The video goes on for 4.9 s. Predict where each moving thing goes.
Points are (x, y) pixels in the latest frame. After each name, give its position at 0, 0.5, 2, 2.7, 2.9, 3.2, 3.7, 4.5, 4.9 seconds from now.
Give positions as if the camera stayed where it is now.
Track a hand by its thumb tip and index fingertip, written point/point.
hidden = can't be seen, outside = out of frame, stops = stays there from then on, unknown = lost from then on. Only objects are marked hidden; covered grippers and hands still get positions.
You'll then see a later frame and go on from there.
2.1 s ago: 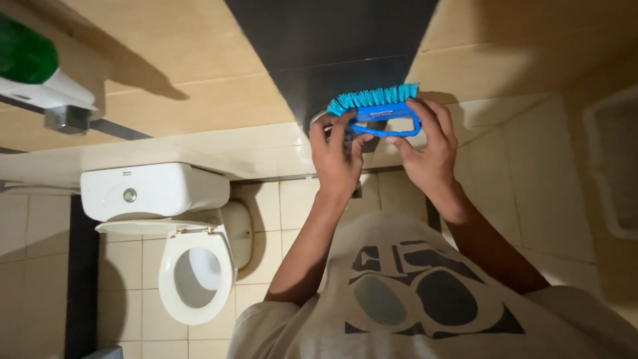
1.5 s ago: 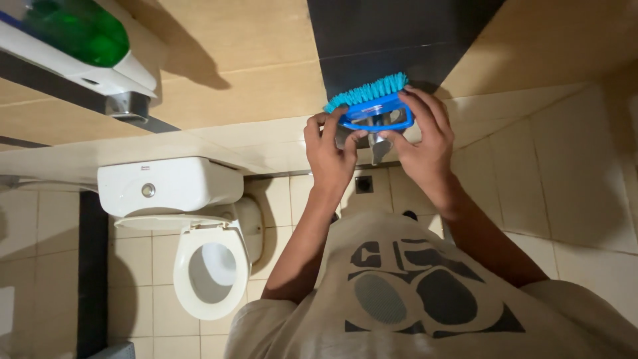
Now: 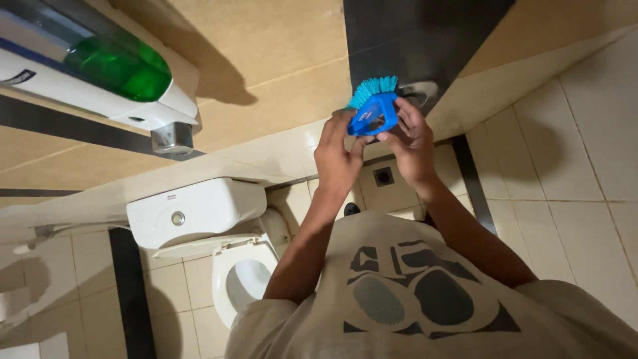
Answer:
blue scrub brush: (374, 108) (367, 109) (351, 111) (350, 118) (349, 120) (348, 123) (348, 124) (363, 120) (366, 130)
left hand: (368, 136)/(352, 110) (365, 141)/(349, 107) (356, 144)/(336, 115) (354, 148)/(336, 119) (352, 151)/(334, 121) (351, 153)/(333, 124) (350, 152)/(333, 124) (364, 151)/(349, 118) (368, 157)/(349, 128)
right hand: (381, 135)/(397, 99) (374, 135)/(387, 99) (356, 142)/(365, 102) (358, 145)/(363, 109) (356, 147)/(364, 112) (354, 150)/(361, 114) (354, 151)/(360, 116) (365, 148)/(381, 107) (369, 158)/(378, 114)

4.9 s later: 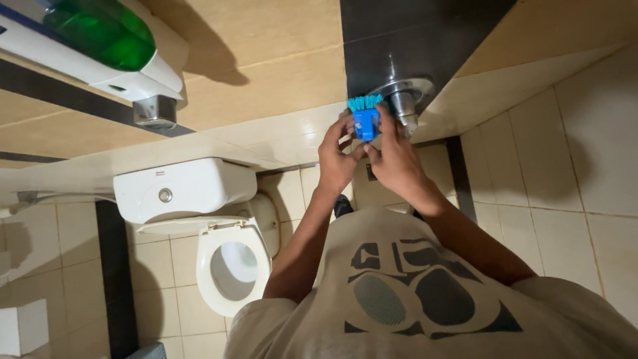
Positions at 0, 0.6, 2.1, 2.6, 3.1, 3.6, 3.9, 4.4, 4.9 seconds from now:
blue scrub brush: (366, 119) (387, 108) (456, 114) (452, 101) (417, 108) (435, 128) (444, 145) (457, 151) (463, 143)
left hand: (366, 147)/(349, 115) (379, 143)/(380, 105) (459, 139)/(432, 127) (450, 126)/(419, 109) (414, 133)/(379, 117) (433, 153)/(399, 137) (443, 167)/(411, 154) (454, 171)/(422, 159) (456, 164)/(426, 152)
right hand: (366, 148)/(380, 103) (377, 141)/(401, 92) (471, 134)/(491, 101) (473, 121)/(490, 87) (439, 129)/(455, 94) (460, 146)/(474, 112) (469, 158)/(482, 125) (481, 161)/(489, 130) (487, 156)/(499, 124)

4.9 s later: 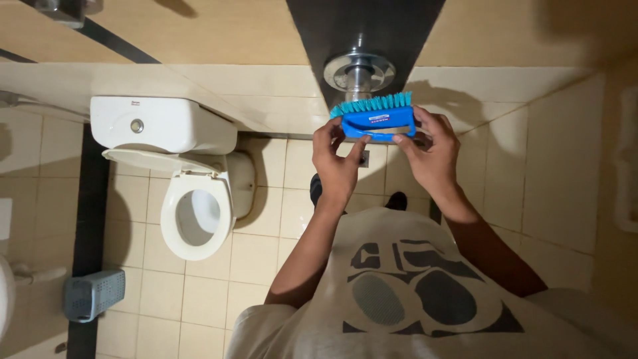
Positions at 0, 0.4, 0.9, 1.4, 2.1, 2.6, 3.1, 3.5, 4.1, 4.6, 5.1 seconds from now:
blue scrub brush: (376, 118) (344, 120) (348, 119) (376, 116) (363, 56) (341, 16) (294, 19) (236, 28) (210, 31) (253, 22) (318, 37)
left hand: (366, 137)/(340, 119) (337, 139)/(311, 120) (342, 139)/(316, 118) (370, 138)/(344, 116) (356, 101)/(316, 63) (337, 63)/(305, 18) (289, 58)/(248, 14) (237, 63)/(186, 20) (212, 66)/(162, 28) (254, 59)/(209, 21) (312, 70)/(281, 38)
right hand: (397, 137)/(412, 106) (365, 139)/(381, 108) (369, 140)/(384, 108) (398, 137)/(414, 106) (394, 85)/(420, 47) (373, 59)/(403, 14) (325, 61)/(348, 18) (269, 64)/(285, 23) (248, 68)/(259, 28) (289, 62)/(296, 12) (338, 79)/(356, 24)

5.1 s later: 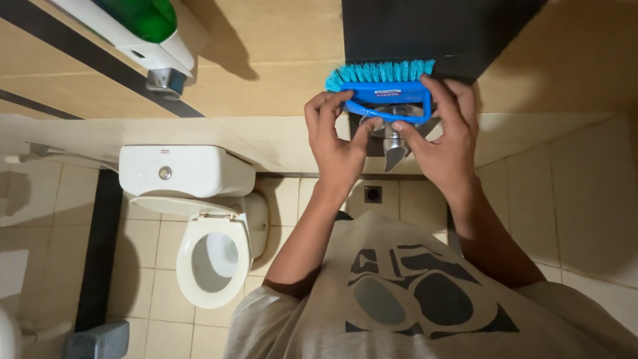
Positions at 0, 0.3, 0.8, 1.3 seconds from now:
blue scrub brush: (384, 91) (384, 92) (325, 98) (267, 102)
left hand: (375, 119)/(351, 93) (377, 119)/(343, 89) (324, 123)/(288, 96) (273, 128)/(239, 100)
right hand: (398, 126)/(424, 80) (399, 126)/(424, 81) (339, 125)/(354, 88) (281, 130)/(285, 91)

